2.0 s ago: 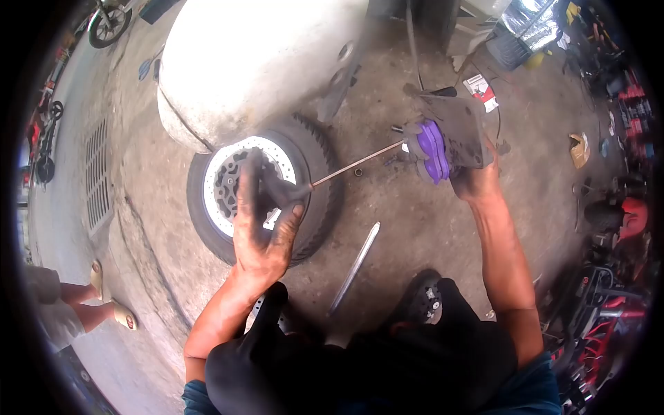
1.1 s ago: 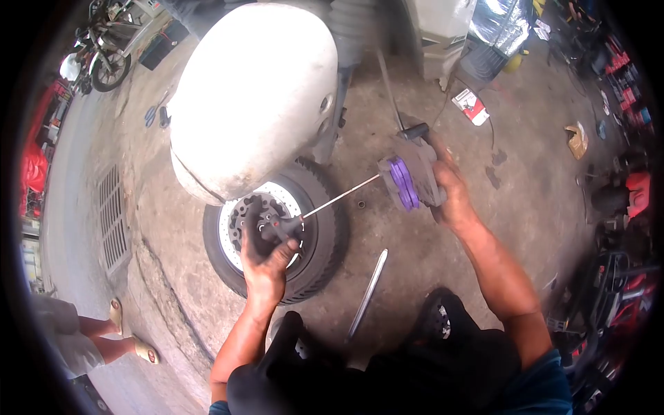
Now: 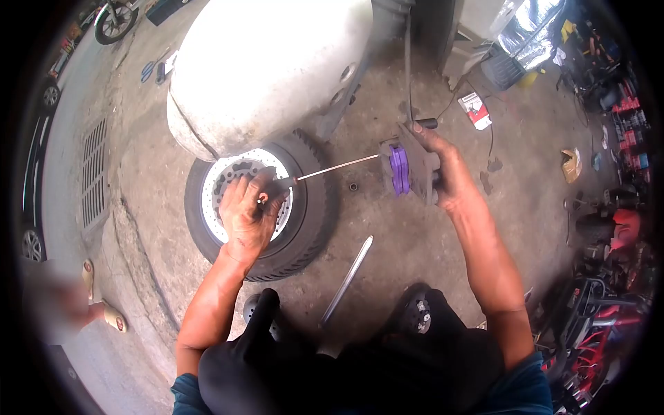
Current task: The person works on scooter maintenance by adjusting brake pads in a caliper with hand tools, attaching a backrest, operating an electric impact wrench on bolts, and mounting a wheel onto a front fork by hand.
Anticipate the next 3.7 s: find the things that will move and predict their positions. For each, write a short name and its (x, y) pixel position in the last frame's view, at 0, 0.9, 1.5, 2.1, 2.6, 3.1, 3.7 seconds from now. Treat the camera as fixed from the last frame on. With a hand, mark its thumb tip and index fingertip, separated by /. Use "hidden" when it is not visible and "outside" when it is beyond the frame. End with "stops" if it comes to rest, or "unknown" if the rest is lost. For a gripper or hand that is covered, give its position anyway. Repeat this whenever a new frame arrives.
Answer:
black T-handle hex key: (314, 174) (319, 174) (326, 187) (325, 175) (320, 175) (334, 170) (324, 180)
left hand: (276, 190)/(268, 168) (277, 192)/(287, 168) (292, 198)/(313, 189) (284, 202)/(300, 187) (274, 189)/(270, 168) (300, 205)/(302, 175) (296, 204)/(295, 179)
right hand: (415, 125)/(397, 132) (411, 103)/(394, 121) (407, 113)/(393, 131) (405, 114)/(400, 122) (411, 109)/(391, 122) (410, 109)/(398, 120) (411, 117)/(394, 128)

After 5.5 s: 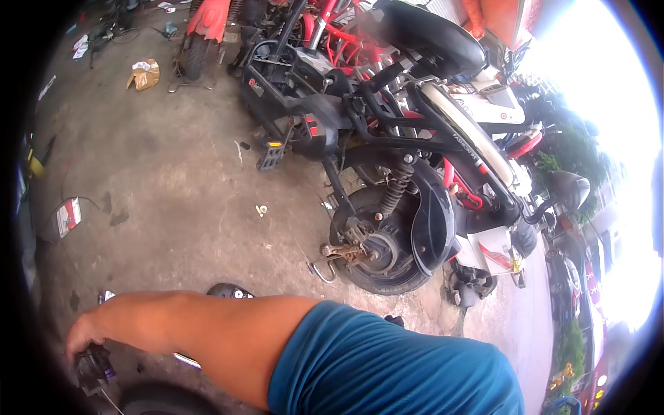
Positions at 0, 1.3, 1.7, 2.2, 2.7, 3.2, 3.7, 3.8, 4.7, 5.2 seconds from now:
brake caliper with purple pads: (93, 367) (88, 350) (82, 343) (89, 363) (90, 359) (95, 366) (90, 354) (91, 356) (85, 347) (85, 363)
black T-handle hex key: (112, 403) outside outside (122, 407) (136, 410) outside (125, 414) outside (172, 394) (192, 413)
flat silver tire lever: (188, 361) (188, 361) (188, 361) (188, 361) (188, 361) (188, 361) (188, 361) (188, 361) (188, 361) (208, 366)
left hand: outside outside outside outside/(139, 402) outside/(142, 408) outside outside outside (199, 403)/(189, 398) (245, 380)/(234, 379)

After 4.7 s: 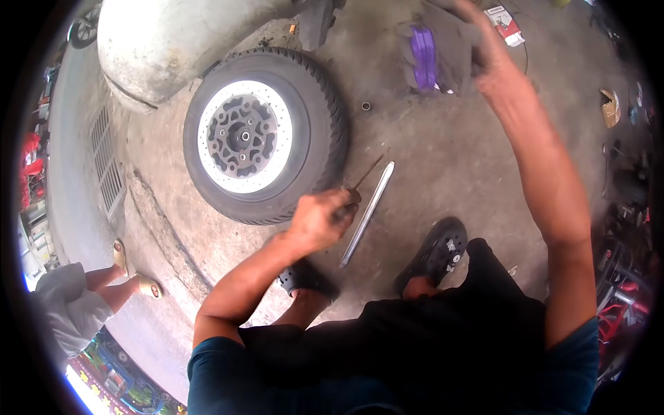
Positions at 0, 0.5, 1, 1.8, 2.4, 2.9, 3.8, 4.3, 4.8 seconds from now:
brake caliper with purple pads: (438, 54) (399, 35) (390, 27) (380, 30) (373, 38) (378, 45) (394, 27) (393, 30) (395, 36)
black T-handle hex key: (362, 181) (329, 202) stops
flat silver tire lever: (367, 214) (373, 203) (353, 190) (354, 161) (354, 158) (362, 158) (359, 168) (361, 166) (354, 161)
left hand: (344, 210)/(349, 195) (356, 248)/(356, 233) (334, 252)/(331, 229) (336, 243)/(325, 203) (337, 252)/(327, 208) (347, 258)/(334, 213) (345, 261)/(330, 221) (348, 260)/(334, 219) (335, 246)/(326, 203)
right hand: outside/(411, 12) outside outside outside outside outside/(375, 7) outside outside outside

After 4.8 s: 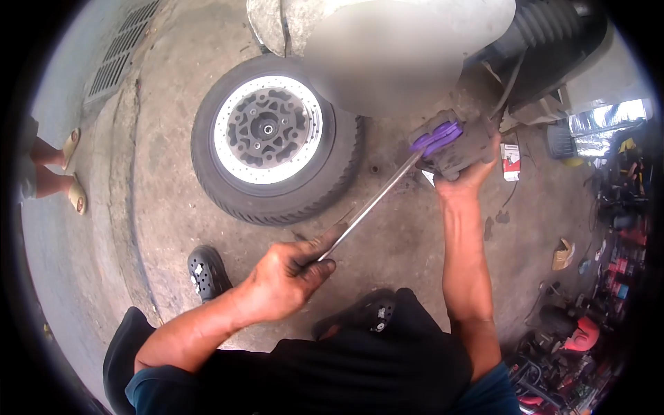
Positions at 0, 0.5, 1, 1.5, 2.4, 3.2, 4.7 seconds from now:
brake caliper with purple pads: (452, 143) (453, 145) (450, 146) (436, 147) (442, 151) (439, 148) (448, 149)
flat silver tire lever: (365, 211) (359, 199) (362, 210) (365, 212) (350, 217) (373, 211) (372, 215)
left hand: (330, 269)/(338, 232) (310, 254)/(322, 219) (323, 272)/(333, 229) (332, 286)/(332, 238) (311, 298)/(316, 257) (332, 284)/(339, 241) (331, 290)/(337, 249)

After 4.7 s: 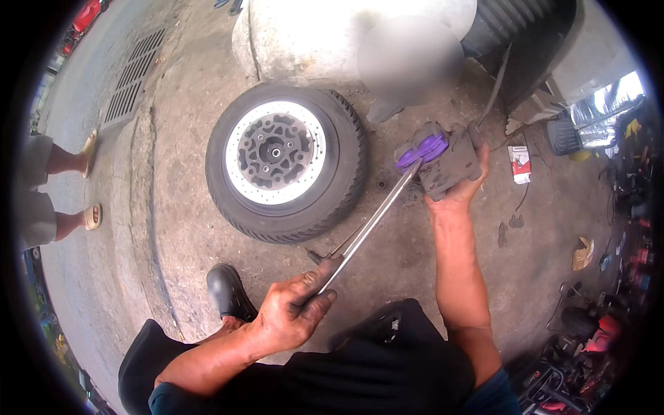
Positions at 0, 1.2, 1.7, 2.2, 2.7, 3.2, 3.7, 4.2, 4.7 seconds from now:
brake caliper with purple pads: (439, 159) (433, 165) (438, 170) (431, 166) (435, 174) (438, 174) (435, 163) stops
flat silver tire lever: (367, 228) (359, 237) (345, 237) (355, 240) (351, 241) (348, 234) (354, 230) stops
left hand: (331, 300)/(335, 261) (319, 310)/(318, 273) (298, 299)/(308, 262) (319, 311)/(322, 276) (307, 303)/(317, 265) (298, 290)/(314, 258) (311, 295)/(320, 257) (309, 303)/(318, 266) (315, 298)/(322, 261)
right hand: (480, 129)/(457, 125) (475, 140)/(451, 129) (477, 138)/(458, 138) (470, 140)/(450, 136) (474, 140)/(449, 139) (473, 139)/(448, 139) (475, 135)/(446, 132) (471, 134)/(453, 136) (466, 133)/(449, 133)

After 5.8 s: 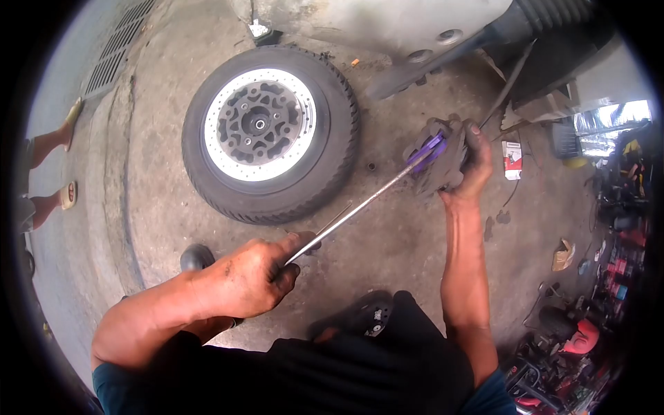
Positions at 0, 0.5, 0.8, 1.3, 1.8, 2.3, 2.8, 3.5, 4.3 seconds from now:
brake caliper with purple pads: (439, 157) (457, 144) (451, 146) (452, 171) (442, 170) (455, 158) (459, 113) (430, 98) (430, 98)
flat silver tire lever: (355, 210) (313, 254) (314, 267) (304, 267) (293, 268) stops
left hand: (289, 273)/(309, 239) (289, 299)/(289, 281) (288, 295)/(292, 275) (446, 184)/(427, 137) (432, 178)/(423, 139) (353, 231)/(354, 211) (172, 238)/(176, 218) (174, 201)/(176, 193) (179, 196)/(185, 194)
right hand: (475, 125)/(458, 125) (493, 113)/(471, 110) (489, 114)/(461, 110) (485, 138)/(465, 133) (471, 132)/(458, 137) (471, 130)/(466, 131) (463, 101)/(475, 93) (415, 175)/(423, 169) (311, 228)/(309, 213)

